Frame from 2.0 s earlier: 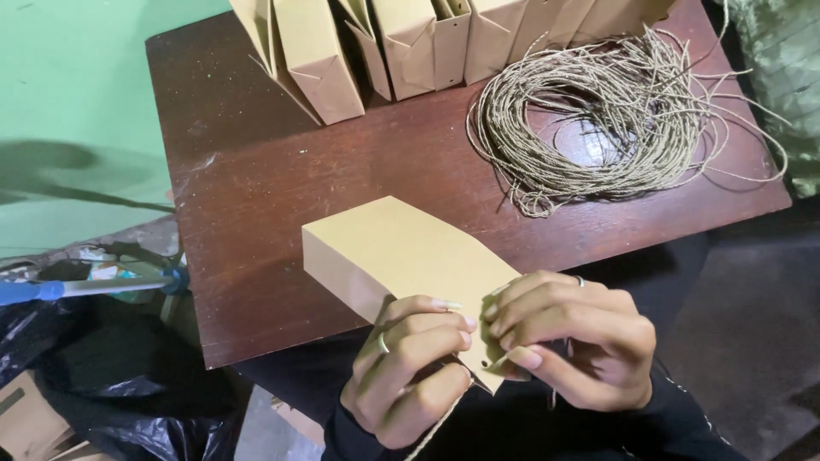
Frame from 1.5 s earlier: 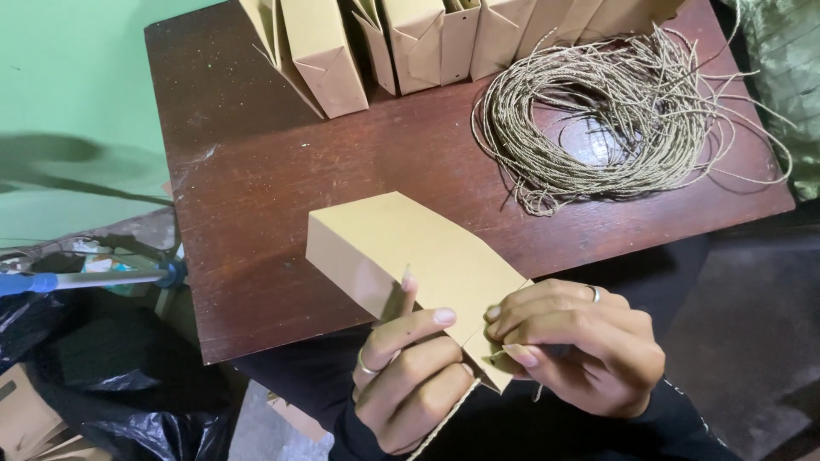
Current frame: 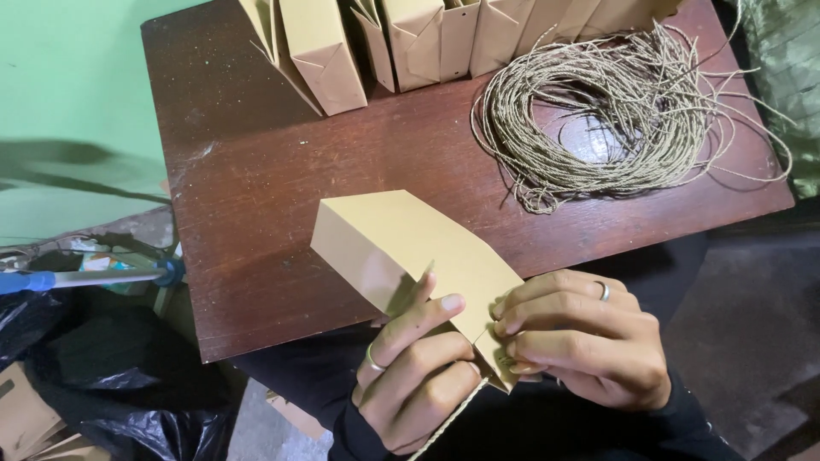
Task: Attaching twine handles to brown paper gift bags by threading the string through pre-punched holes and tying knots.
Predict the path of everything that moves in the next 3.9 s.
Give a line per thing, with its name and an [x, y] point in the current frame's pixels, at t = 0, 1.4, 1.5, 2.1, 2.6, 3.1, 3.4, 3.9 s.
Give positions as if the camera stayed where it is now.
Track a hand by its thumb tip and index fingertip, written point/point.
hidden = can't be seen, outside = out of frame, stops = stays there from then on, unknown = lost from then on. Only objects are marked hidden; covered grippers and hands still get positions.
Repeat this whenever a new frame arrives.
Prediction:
brown paper gift bag with window: [420, 269] [427, 266] [428, 267] [435, 269] [471, 300] [497, 296] [513, 294] [529, 273]
length of twine: [455, 412] [449, 415] [447, 414] [483, 419] [492, 331] [536, 303] [546, 301] [525, 282]
left hand: [477, 370]/[477, 371] [472, 368]/[473, 368] [472, 368]/[475, 369] [502, 376]/[494, 380] [429, 409]/[391, 381] [449, 389]/[404, 362] [434, 377]/[399, 360] [419, 352]/[389, 361]
right hand: [516, 358]/[515, 344] [514, 364]/[522, 333] [517, 357]/[523, 341] [518, 378]/[505, 347] [696, 436]/[578, 265] [593, 337]/[577, 291] [675, 292]/[601, 274] [616, 271]/[638, 257]

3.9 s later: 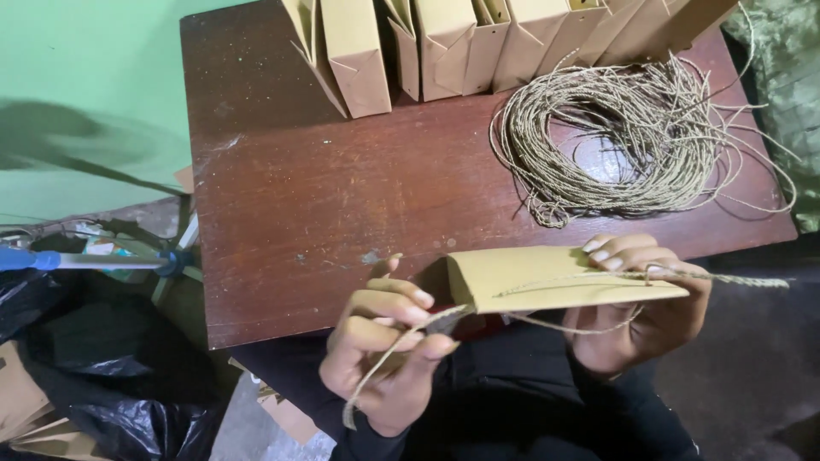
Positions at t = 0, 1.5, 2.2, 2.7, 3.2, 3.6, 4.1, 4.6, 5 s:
brown paper gift bag with window: [545, 279] [561, 275] [552, 268] [548, 268] [553, 266] [548, 272] [554, 267] [549, 261] [548, 264]
length of twine: [545, 284] [490, 291] [458, 272] [455, 272] [458, 270] [454, 312] [424, 304] [460, 254] [426, 252]
left hand: [443, 341]/[411, 350] [394, 241]/[398, 222] [336, 288]/[244, 292] [334, 274]/[290, 296] [262, 350]/[290, 322] [201, 365]/[255, 358] [236, 377]/[222, 403] [475, 285]/[433, 210] [460, 268]/[457, 273]
right hand: [630, 282]/[651, 270] [651, 299]/[673, 273] [615, 285]/[662, 266] [616, 286]/[659, 268] [617, 278]/[654, 261] [626, 275]/[646, 258] [627, 261]/[651, 245] [621, 263]/[645, 250] [624, 275]/[636, 259]

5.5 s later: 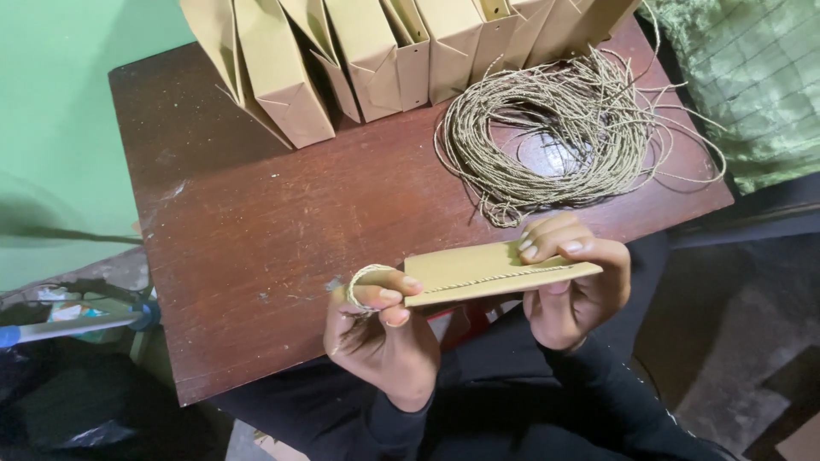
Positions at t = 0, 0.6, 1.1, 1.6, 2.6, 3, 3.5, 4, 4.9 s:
brown paper gift bag with window: [484, 273] [480, 276] [483, 278] [486, 279] [504, 324] [497, 325] [484, 299] [455, 268] [440, 254]
length of twine: [372, 270] [375, 270] [384, 262] [425, 264] [452, 325] [454, 336] [490, 315] [493, 308] [503, 282]
left hand: [398, 300]/[396, 307] [394, 307]/[389, 312] [402, 301]/[363, 298] [403, 317]/[419, 300] [443, 365]/[445, 364] [440, 368]/[437, 364] [426, 352]/[425, 348] [431, 352]/[429, 354] [490, 343]/[465, 353]
right hand: [560, 277]/[563, 254] [554, 289]/[546, 269] [558, 292]/[545, 278] [564, 288]/[550, 277] [500, 307]/[464, 293] [471, 335]/[460, 321] [557, 289]/[566, 275] [569, 263]/[572, 260] [553, 220]/[544, 234]

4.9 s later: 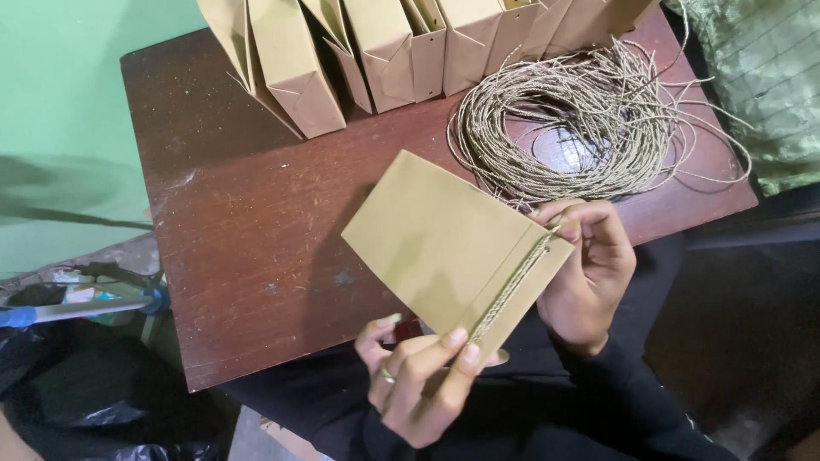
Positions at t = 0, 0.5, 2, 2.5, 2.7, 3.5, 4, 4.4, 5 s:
brown paper gift bag with window: [451, 251] [455, 242] [420, 238] [406, 221] [402, 215] stops
length of twine: [515, 282] [549, 278] [501, 327] [449, 304] [440, 290] [447, 297] [451, 294] stops
left hand: [499, 344]/[474, 353] [552, 375]/[516, 341] [477, 327]/[487, 333] [431, 302]/[428, 311] [451, 328]/[427, 305] [420, 298]/[427, 301] [434, 289]/[430, 304] [425, 298]/[435, 311] [425, 292]/[435, 302]
right hand: [569, 219]/[559, 234] [588, 227]/[574, 238] [507, 324]/[503, 315] [465, 293]/[472, 287] [451, 286]/[461, 280] [459, 296]/[462, 287] [461, 290]/[471, 284] [464, 289]/[459, 280] [461, 279]/[458, 279]

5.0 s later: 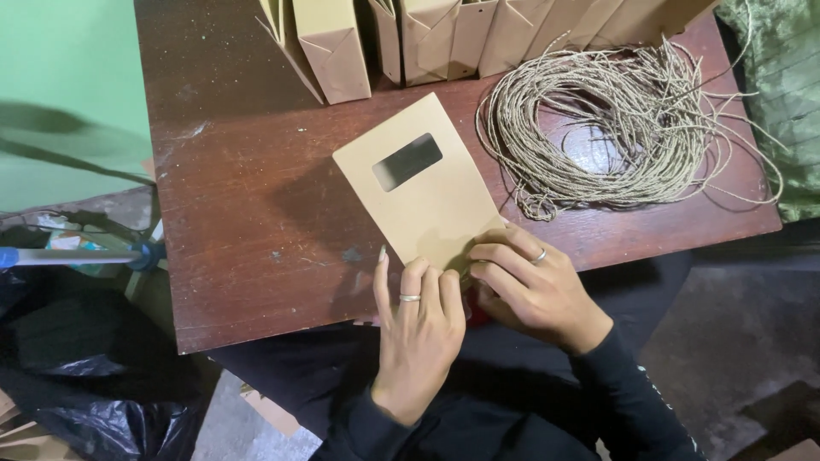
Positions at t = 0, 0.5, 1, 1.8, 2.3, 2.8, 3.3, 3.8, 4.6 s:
left hand: [440, 279]/[449, 290] [437, 277]/[449, 288] [437, 286]/[450, 288] [435, 287]/[449, 270] [443, 280]/[444, 289] [459, 281]/[450, 293] [452, 273]/[450, 293] stops
right hand: [481, 269]/[476, 268] [477, 256]/[472, 254] [475, 262]/[467, 254] [478, 274]/[472, 271] [476, 283]/[480, 279] [486, 276]/[477, 269] [487, 273]/[479, 258] [488, 263]/[483, 262] [483, 262]/[484, 264]

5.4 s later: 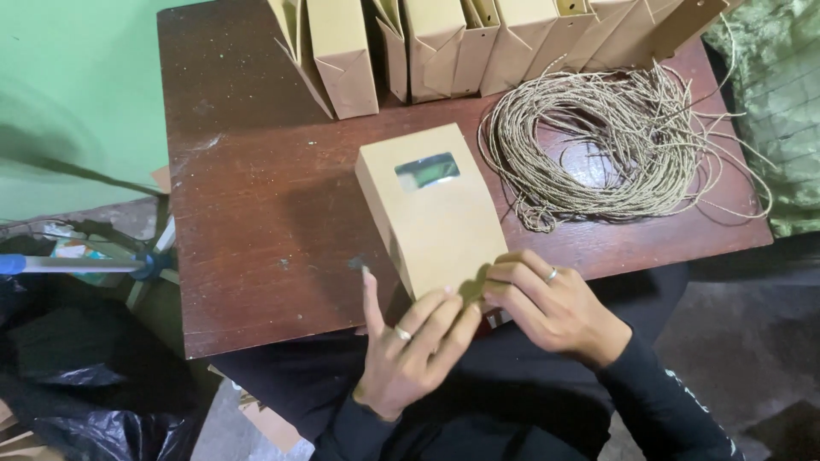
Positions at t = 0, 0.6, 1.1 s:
brown paper gift bag with window: [433, 218] [428, 274] [415, 308]
length of twine: [479, 300] [488, 354] [485, 379]
left hand: [467, 314]/[472, 308] [485, 389]/[485, 377] [488, 395]/[494, 399]
right hand: [497, 294]/[489, 287] [503, 344]/[504, 345] [506, 368]/[501, 362]

